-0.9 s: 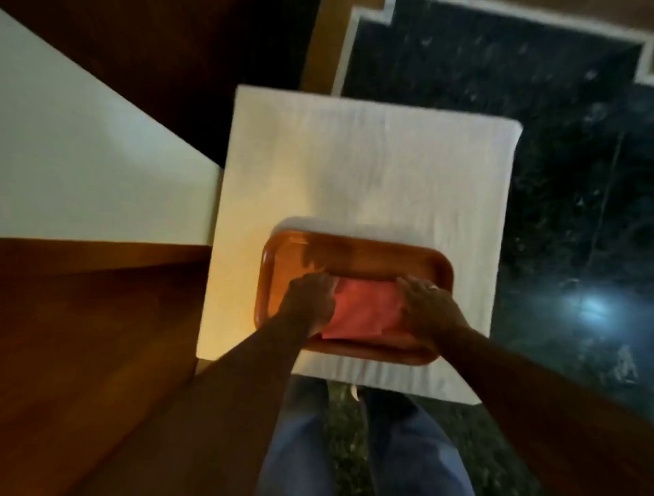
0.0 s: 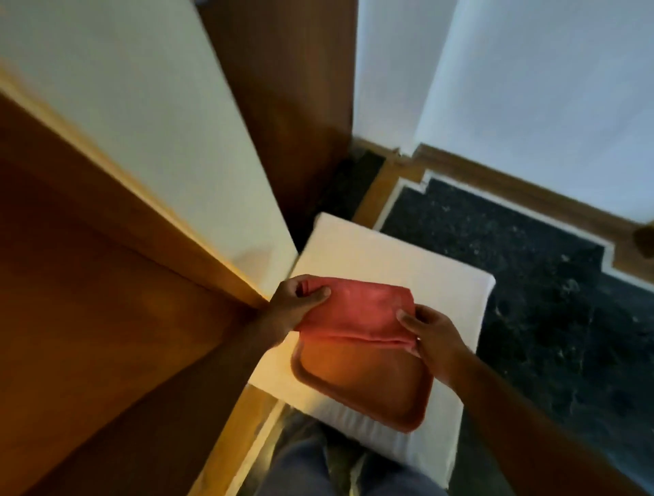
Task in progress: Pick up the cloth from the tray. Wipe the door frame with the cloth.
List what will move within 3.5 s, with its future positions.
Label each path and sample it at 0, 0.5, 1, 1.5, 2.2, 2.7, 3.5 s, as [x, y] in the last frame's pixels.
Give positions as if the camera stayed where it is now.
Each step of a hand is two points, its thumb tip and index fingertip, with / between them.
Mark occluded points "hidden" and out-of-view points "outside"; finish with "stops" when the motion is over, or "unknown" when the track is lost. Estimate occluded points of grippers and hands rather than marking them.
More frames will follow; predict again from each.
red cloth: [357, 310] [5, 203] outside hidden hidden hidden hidden
left hand: [331, 291]/[326, 285] outside outside unknown
right hand: [392, 311]/[392, 314] [102, 104]/[109, 109] outside unknown

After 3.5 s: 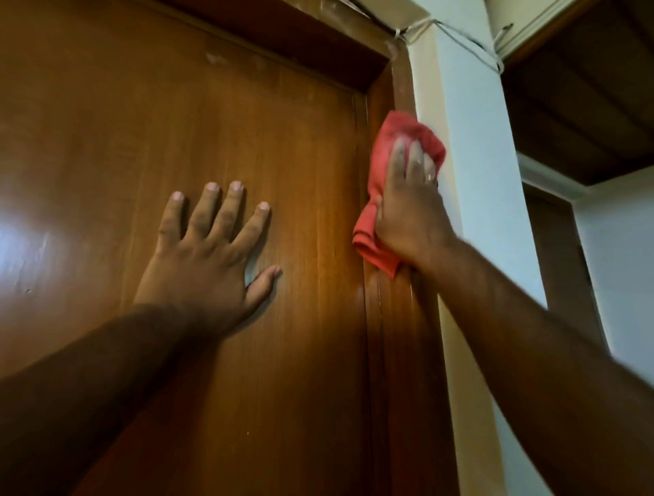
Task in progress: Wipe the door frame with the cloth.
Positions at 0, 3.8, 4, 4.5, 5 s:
red cloth: [394, 184] [364, 76] [383, 95] [405, 342] [398, 186]
left hand: [274, 265]/[258, 205] [181, 140]/[149, 63] [303, 198]/[277, 137] [300, 198]/[272, 139] [304, 331]/[275, 261]
right hand: [372, 198]/[402, 136] [338, 92]/[370, 6] [357, 105]/[399, 38] [392, 352]/[413, 283] [382, 197]/[406, 135]

